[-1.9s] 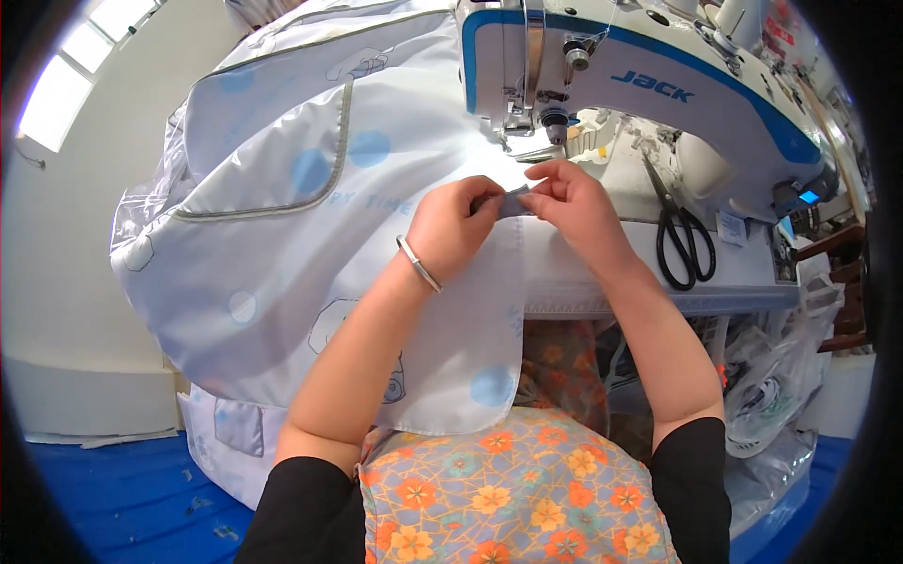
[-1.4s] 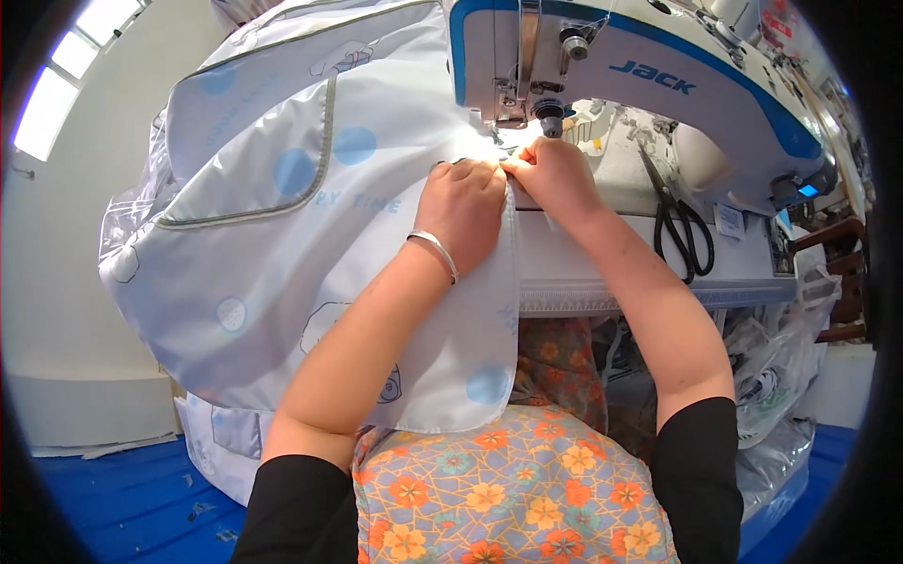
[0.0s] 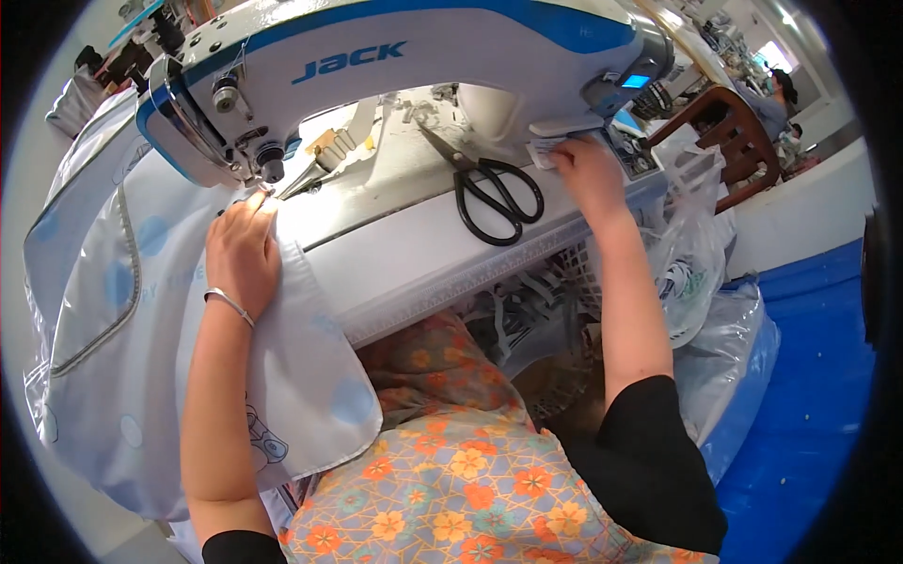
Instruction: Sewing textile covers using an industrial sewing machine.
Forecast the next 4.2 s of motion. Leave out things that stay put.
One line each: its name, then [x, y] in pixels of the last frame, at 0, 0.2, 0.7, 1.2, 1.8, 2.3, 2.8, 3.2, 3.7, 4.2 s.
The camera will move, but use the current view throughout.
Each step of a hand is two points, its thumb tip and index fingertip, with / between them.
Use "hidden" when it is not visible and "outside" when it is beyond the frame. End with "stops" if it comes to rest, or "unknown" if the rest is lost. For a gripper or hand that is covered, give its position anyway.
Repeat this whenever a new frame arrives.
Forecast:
pale blue cartoon-print cover with clear plastic panel: [162, 317] [158, 323] [159, 329] [160, 334] [150, 314] [151, 295] [118, 286] [117, 280] [149, 328] [141, 300]
small white care label: [542, 152] [542, 150] [272, 214] [277, 212] [281, 212] hidden hidden hidden hidden hidden
left hand: [264, 237]/[271, 211] [262, 236]/[267, 212] [270, 231]/[264, 214] [269, 235]/[272, 214] [277, 240]/[275, 222] [265, 421]/[264, 393] [171, 364]/[175, 330] [169, 357]/[171, 320] [306, 427]/[296, 384] [313, 323]/[307, 310]
right hand: [560, 150]/[561, 148] [555, 151]/[557, 148] [290, 226]/[291, 219] [315, 231]/[291, 223] [316, 239]/[287, 223] [313, 237]/[291, 225] [324, 237]/[294, 229] [307, 240]/[284, 227] [309, 237]/[286, 221] [321, 239]/[288, 224]

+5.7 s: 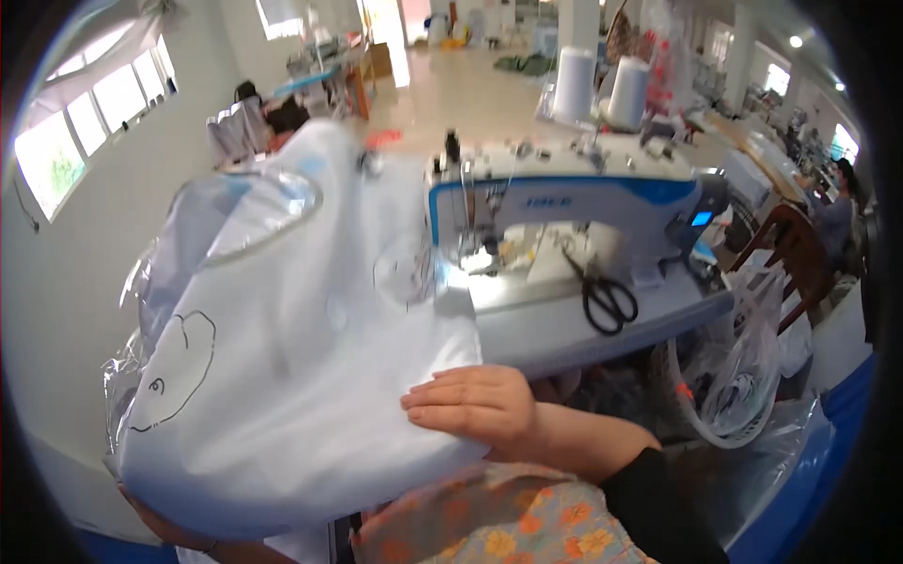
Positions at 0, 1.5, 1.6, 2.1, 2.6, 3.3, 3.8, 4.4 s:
pale blue cartoon-print cover with clear plastic panel: [289, 324] [346, 329] [347, 322] [340, 294] [337, 301] [335, 314] [335, 301] [326, 275]
left hand: [143, 474]/[146, 447] [243, 439]/[254, 445] [248, 428]/[257, 436] [284, 383]/[290, 390] [287, 376]/[294, 377] [460, 362]/[469, 333] [450, 338]/[471, 315] [450, 299]/[467, 291]
right hand: [446, 432]/[426, 415] [469, 366]/[449, 350] [468, 358]/[447, 343] [476, 337]/[451, 328] [506, 417]/[493, 396] [435, 463]/[440, 480] [426, 455]/[420, 465] [421, 434]/[415, 444]

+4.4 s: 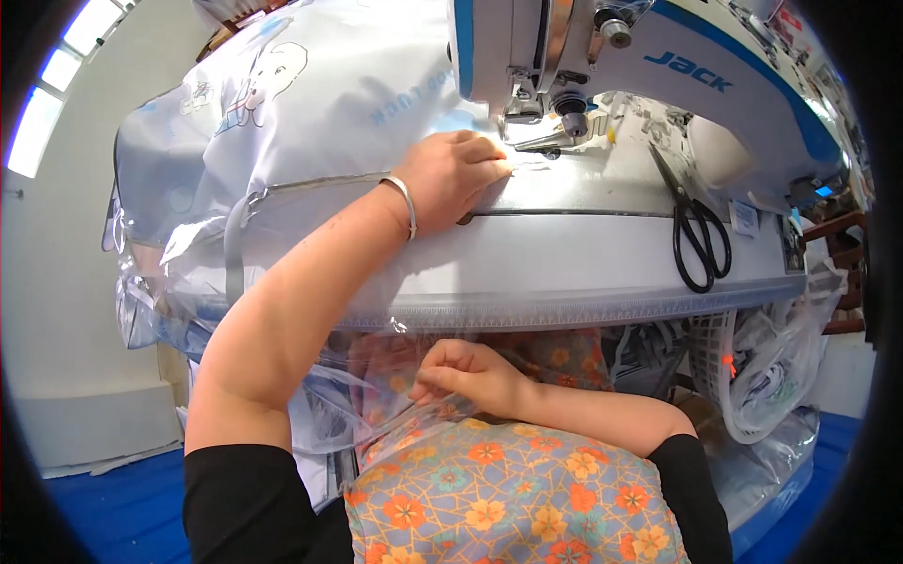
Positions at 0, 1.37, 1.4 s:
left hand: [483, 180]/[509, 171] [492, 188]/[497, 157] [491, 187]/[497, 155]
right hand: [423, 376]/[415, 385] [482, 369]/[480, 386] [483, 365]/[480, 381]

